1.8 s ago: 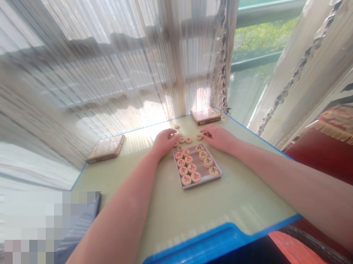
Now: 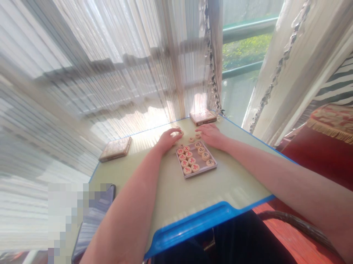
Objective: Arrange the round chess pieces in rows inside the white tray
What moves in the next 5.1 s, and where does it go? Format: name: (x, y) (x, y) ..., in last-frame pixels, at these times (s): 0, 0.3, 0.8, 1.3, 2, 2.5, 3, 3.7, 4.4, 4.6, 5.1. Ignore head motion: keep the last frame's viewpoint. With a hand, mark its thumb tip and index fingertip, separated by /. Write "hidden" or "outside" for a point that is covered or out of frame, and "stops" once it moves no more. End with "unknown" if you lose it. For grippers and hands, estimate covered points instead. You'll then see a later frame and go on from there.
round wooden chess piece: (180, 133) (179, 126) (187, 133) (193, 133) (194, 131) (195, 133) (202, 141) (208, 155) stops
left hand: (183, 135)/(182, 132) (182, 129)/(179, 124) (190, 135)/(187, 130) (196, 135)/(195, 132) (196, 135)/(193, 131) (196, 136)/(195, 132) (181, 136)/(185, 133) (176, 137)/(180, 137) stops
right hand: (201, 134)/(196, 132) (198, 132)/(193, 127) (197, 135)/(193, 129) (197, 133)/(193, 132) (198, 135)/(194, 131) (200, 137)/(196, 132) (206, 149)/(202, 145) (215, 167)/(210, 159) (215, 165)/(209, 163) stops

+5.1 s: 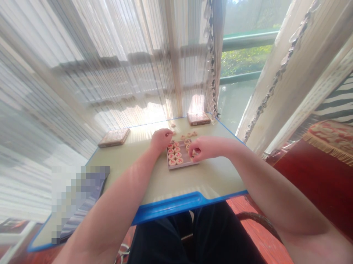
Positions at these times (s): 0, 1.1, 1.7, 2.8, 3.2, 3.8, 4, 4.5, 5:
round wooden chess piece: (173, 125) (173, 125) (175, 126) (175, 121) (189, 121) (192, 121) (187, 129) (183, 150) (184, 153)
left hand: (170, 134)/(173, 135) (167, 124)/(169, 125) (175, 126)/(176, 127) (177, 121)/(174, 121) (191, 124)/(188, 123) (192, 122)/(194, 119) (189, 114)/(190, 117) (167, 116)/(167, 117) (164, 116)/(165, 117)
right hand: (195, 160)/(192, 158) (192, 130)/(190, 131) (194, 127)/(191, 133) (197, 127)/(192, 126) (193, 124)/(190, 120) (195, 124)/(191, 120) (190, 131)/(186, 126) (186, 154)/(181, 149) (187, 155)/(186, 155)

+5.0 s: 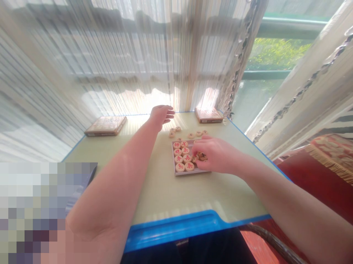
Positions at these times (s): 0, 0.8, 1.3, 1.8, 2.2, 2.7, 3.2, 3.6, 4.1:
round wooden chess piece: (196, 158) (195, 157) (195, 155) (193, 149) (193, 147) (193, 145) stops
left hand: (172, 107)/(172, 109) (170, 107)/(169, 108) (173, 106)/(173, 108) (172, 106)/(171, 107) (172, 107)/(171, 108) (172, 108)/(171, 109) (172, 111)/(170, 112) (173, 122)/(172, 123) (181, 128)/(181, 125)
right hand: (199, 160)/(197, 160) (197, 159)/(195, 162) (195, 157)/(194, 158) (195, 151)/(191, 152) (194, 148)/(189, 149) (194, 147)/(189, 147) (198, 137)/(196, 137) (199, 140)/(198, 141) (209, 131)/(204, 124)

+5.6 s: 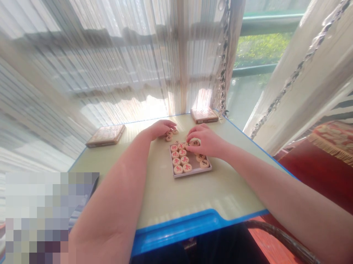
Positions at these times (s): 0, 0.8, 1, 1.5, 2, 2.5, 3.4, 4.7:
round wooden chess piece: (175, 131) (175, 131) (175, 131) (177, 132) (183, 126) (197, 126) (196, 125) (193, 135)
left hand: (168, 134)/(176, 127) (171, 131)/(175, 126) (171, 131)/(175, 125) (180, 134)/(178, 132) (185, 128)/(183, 125) (200, 126)/(198, 128) (195, 129)/(195, 127) (185, 120)/(187, 123)
right hand: (188, 148)/(188, 143) (187, 148)/(187, 144) (189, 147)/(187, 142) (203, 130)/(197, 130) (202, 130)/(196, 128) (200, 128)/(195, 124) (201, 128)/(196, 123) (192, 139)/(192, 133)

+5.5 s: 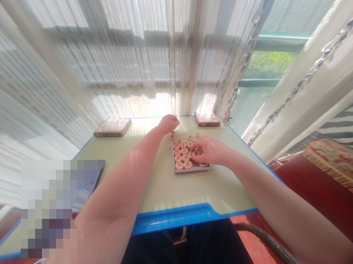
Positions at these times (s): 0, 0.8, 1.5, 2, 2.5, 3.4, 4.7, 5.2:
left hand: (179, 125)/(179, 125) (179, 124)/(175, 127) (178, 132)/(177, 129) (177, 137)/(176, 134) unknown
right hand: (194, 156)/(193, 154) (192, 153)/(191, 153) (202, 131)/(198, 128) (201, 135)/(202, 134) (202, 136)/(200, 132) (201, 137)/(201, 133) (192, 154)/(191, 151) (192, 151)/(195, 153)

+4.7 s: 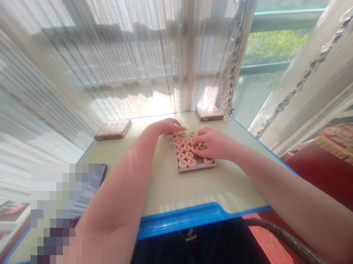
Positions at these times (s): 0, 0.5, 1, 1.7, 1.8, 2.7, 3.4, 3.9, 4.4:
round wooden chess piece: (183, 134) (183, 134) (182, 133) (181, 130) (183, 129) (196, 128) (199, 128) (200, 132) (200, 160)
left hand: (186, 131)/(181, 128) (185, 130)/(180, 128) (185, 133)/(182, 129) (182, 134)/(180, 131) (184, 132)/(182, 129) (197, 127)/(199, 119) (200, 128)/(203, 121) (202, 126)/(202, 128) (195, 123)/(191, 127)
right hand: (195, 151)/(194, 148) (195, 149)/(198, 150) (196, 147)/(195, 148) (199, 137)/(199, 138) (198, 137)/(198, 138) (200, 130)/(200, 129) (199, 132)/(199, 127) (202, 137)/(201, 134) (206, 164)/(200, 160)

